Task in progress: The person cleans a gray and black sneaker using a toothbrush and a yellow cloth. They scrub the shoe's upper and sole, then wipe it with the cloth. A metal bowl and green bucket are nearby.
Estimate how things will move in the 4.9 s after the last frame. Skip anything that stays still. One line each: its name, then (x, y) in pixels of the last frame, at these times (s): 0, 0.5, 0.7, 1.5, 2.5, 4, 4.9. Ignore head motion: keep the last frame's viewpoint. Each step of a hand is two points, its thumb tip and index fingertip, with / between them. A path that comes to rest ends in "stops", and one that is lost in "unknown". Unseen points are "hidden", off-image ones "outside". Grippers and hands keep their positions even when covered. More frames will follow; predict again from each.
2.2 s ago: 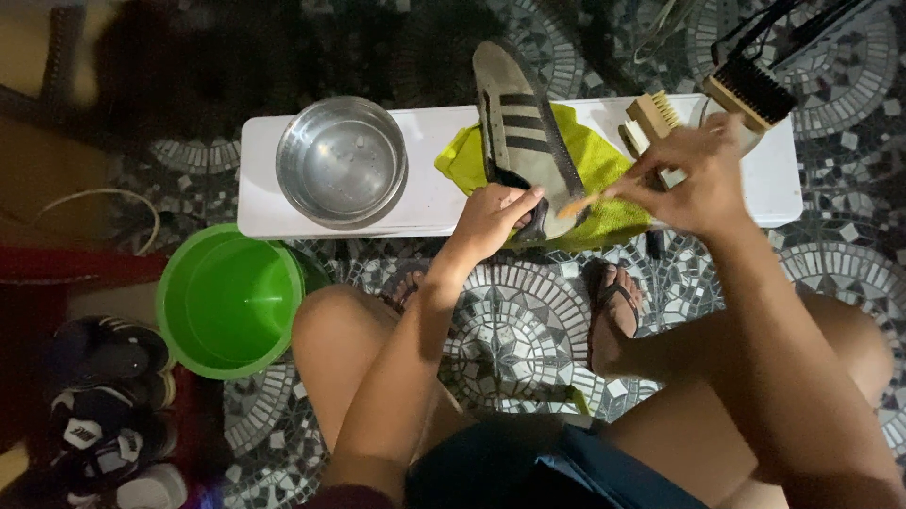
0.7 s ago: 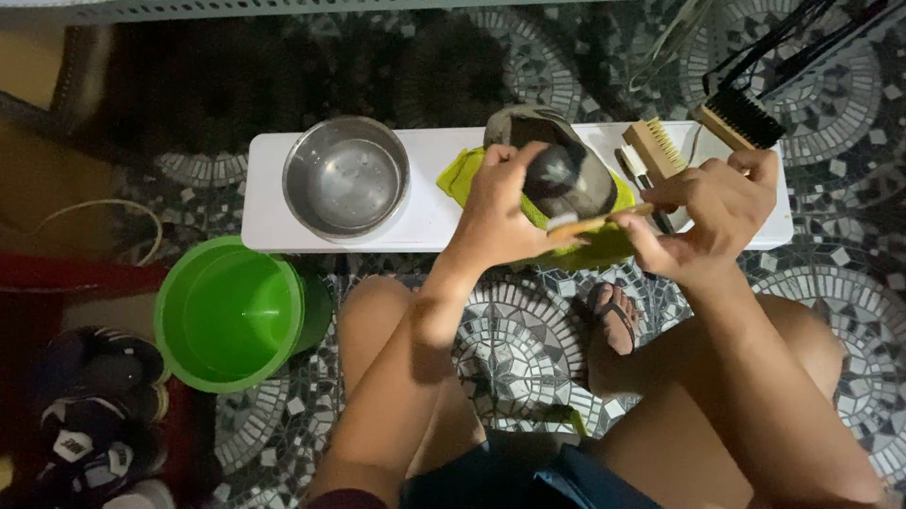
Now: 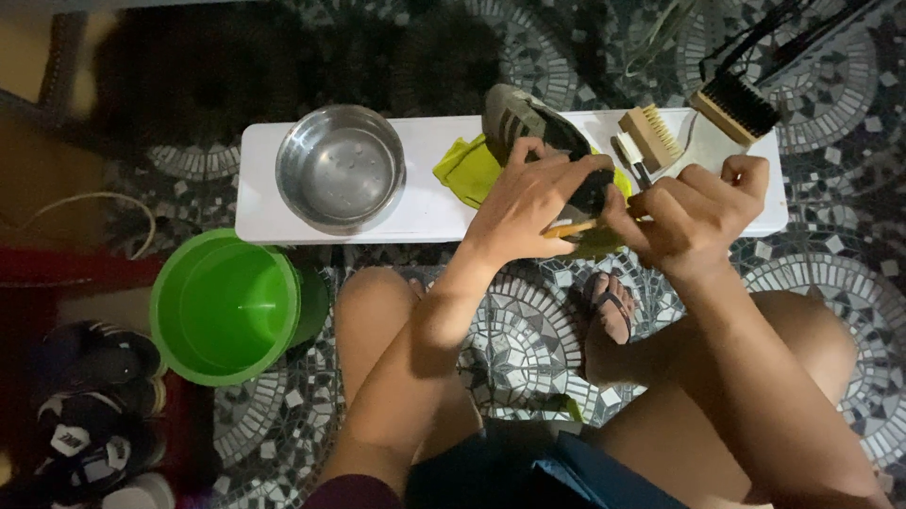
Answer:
gray and black sneaker: (546, 147) (570, 151) (578, 151) (573, 154) (561, 175) (539, 187) (518, 176)
wooden toothbrush: (597, 223) (682, 199) (635, 206) (612, 200) (619, 207) (618, 61) (404, 170)
left hand: (575, 239)/(607, 167) (623, 210)/(623, 127) (629, 206)/(631, 111) (626, 210)/(590, 98) (596, 237)/(588, 137) (577, 254)/(555, 169) (524, 268)/(531, 265)
right hand: (615, 180)/(657, 221) (725, 154)/(744, 203) (666, 157)/(701, 207) (637, 150)/(674, 191) (652, 157)/(681, 189) (626, 90)/(621, 104) (443, 168)/(422, 174)

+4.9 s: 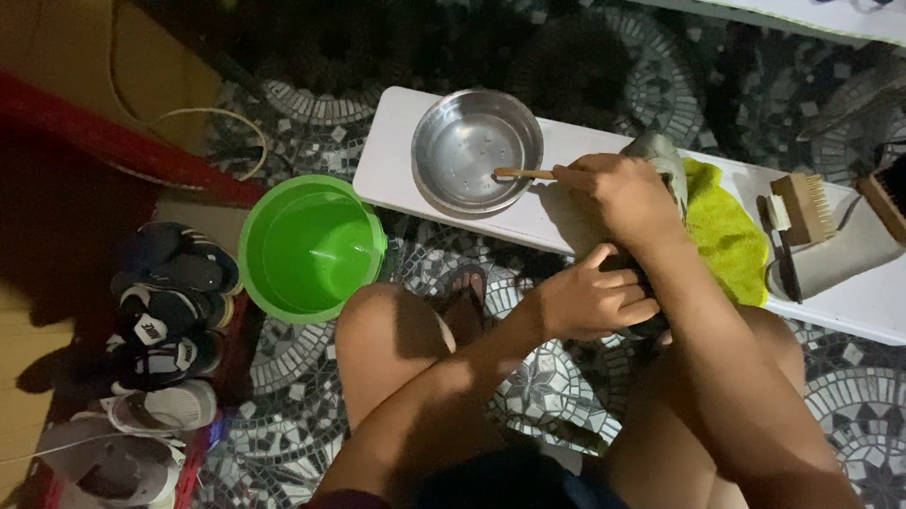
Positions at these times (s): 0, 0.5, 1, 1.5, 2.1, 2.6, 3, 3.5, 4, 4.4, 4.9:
gray and black sneaker: (662, 212) (661, 211) (665, 213) (658, 257) (681, 264) (707, 227) (719, 221) (733, 229) (730, 228) stops
wooden toothbrush: (545, 174) (533, 176) (541, 173) (574, 174) (625, 181) (780, 148) (783, 259) (851, 221) (793, 241) (807, 237) (808, 237)
left hand: (635, 305)/(652, 305) (619, 304)/(644, 299) (613, 312)/(646, 297) (637, 323)/(687, 306) (653, 333)/(720, 308) (734, 296)/(710, 210) (742, 285)/(722, 191) (752, 295)/(757, 204) (750, 297)/(772, 201) (743, 293)/(752, 196) (745, 301)/(733, 218)
right hand: (588, 183)/(561, 183) (563, 177)/(565, 192) (575, 184)/(564, 185) (603, 188)/(594, 179) (650, 192)/(649, 184) (808, 167)/(809, 168) (813, 267)/(822, 271) (899, 239)/(880, 242) (845, 270)/(868, 264) (858, 257)/(870, 269) (856, 256)/(875, 274)

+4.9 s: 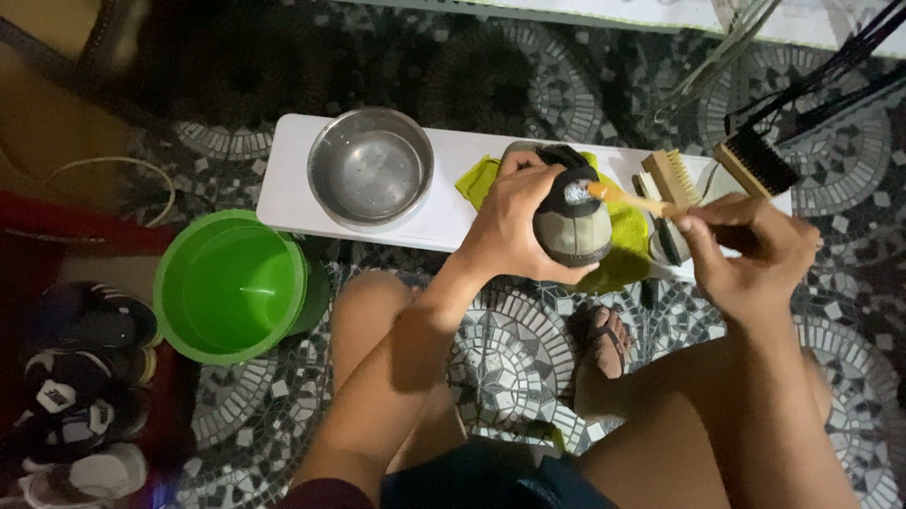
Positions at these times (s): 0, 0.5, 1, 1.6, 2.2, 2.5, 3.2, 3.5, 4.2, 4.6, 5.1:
wooden toothbrush: (644, 204) (644, 199) (633, 205) (643, 208) (638, 215) (644, 212) (637, 212) (638, 215) (623, 224) (645, 224) (651, 213)
left hand: (595, 268)/(569, 194) (594, 270)/(569, 193) (596, 267)/(571, 196) (594, 270)/(580, 193) (596, 271)/(579, 197) (599, 270)/(586, 195) (597, 268)/(577, 196) (600, 264)/(574, 207) (600, 272)/(590, 201) stops
right hand: (680, 214)/(699, 228) (679, 208)/(694, 217) (672, 217)/(687, 222) (680, 218)/(695, 222) (672, 228)/(693, 238) (675, 227)/(690, 235) (673, 216)/(688, 226) (668, 219)/(681, 224) (654, 232)/(665, 230) (681, 230)/(697, 226) (694, 217)/(704, 218)

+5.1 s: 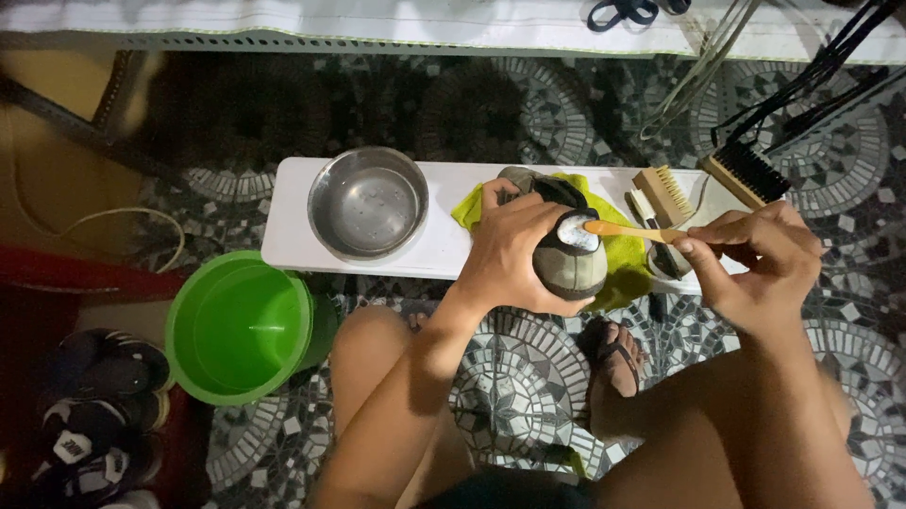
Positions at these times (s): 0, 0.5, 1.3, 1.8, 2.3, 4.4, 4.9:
wooden toothbrush: (640, 233) (628, 240) (680, 209) (619, 248) (627, 229) (618, 234) (618, 234)
left hand: (597, 296)/(576, 227) (596, 295)/(575, 226) (584, 296)/(568, 228) (579, 311)/(576, 228) (575, 315)/(575, 225) (586, 298)/(591, 216) (583, 299)/(592, 216)
right hand: (682, 236)/(693, 236) (658, 248)/(670, 245) (692, 208)/(701, 209) (620, 248)/(633, 234) (629, 239)/(638, 240) outside unknown

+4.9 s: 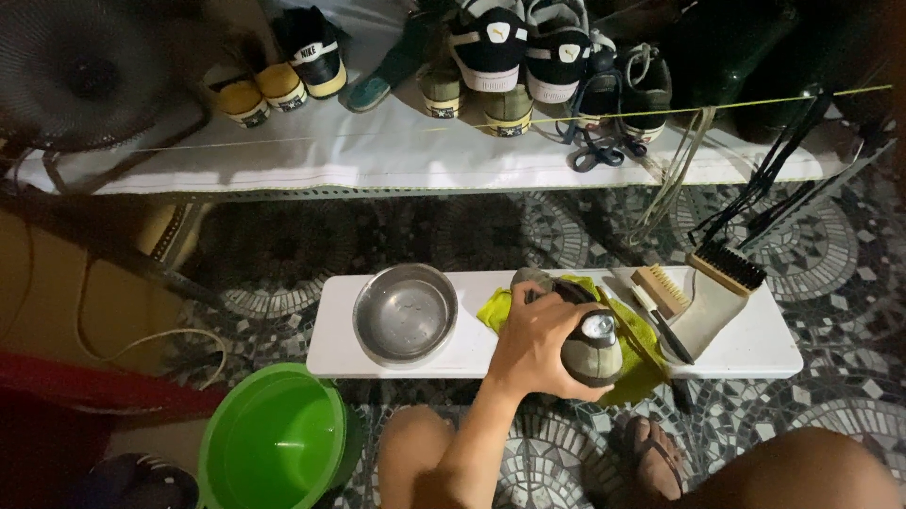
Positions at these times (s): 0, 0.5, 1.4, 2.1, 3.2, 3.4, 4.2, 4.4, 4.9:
wooden toothbrush: (628, 328) (628, 328) (628, 307) (621, 335) (635, 321) (626, 322) (625, 329) (625, 338) (642, 327)
left hand: (610, 385)/(604, 313) (612, 386)/(603, 310) (604, 376)/(583, 310) (612, 373)/(593, 313) (609, 373)/(585, 312) (608, 374)/(583, 313) (613, 377)/(588, 314) (613, 379)/(587, 317) (615, 379)/(597, 317)

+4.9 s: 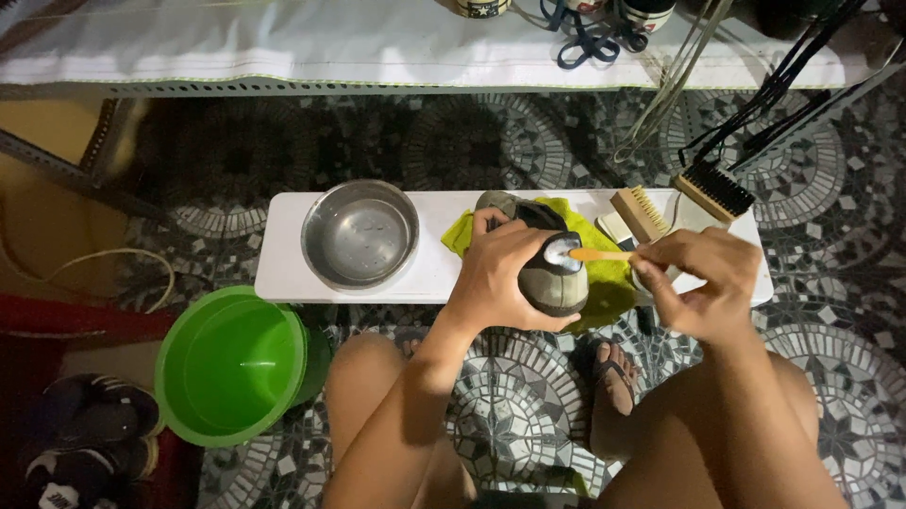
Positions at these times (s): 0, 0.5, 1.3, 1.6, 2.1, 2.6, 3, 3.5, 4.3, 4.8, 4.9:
wooden toothbrush: (617, 256) (615, 258) (595, 270) (599, 268) (605, 267) (606, 264) (606, 251) (606, 250) (611, 256) stops
right hand: (629, 259)/(637, 265) (629, 260)/(632, 264) (620, 270)/(626, 273) (624, 268)/(627, 270) (629, 265)/(635, 273) (623, 262)/(626, 263) (610, 259)/(620, 263) (618, 259)/(624, 259) (628, 262)/(635, 266) stops

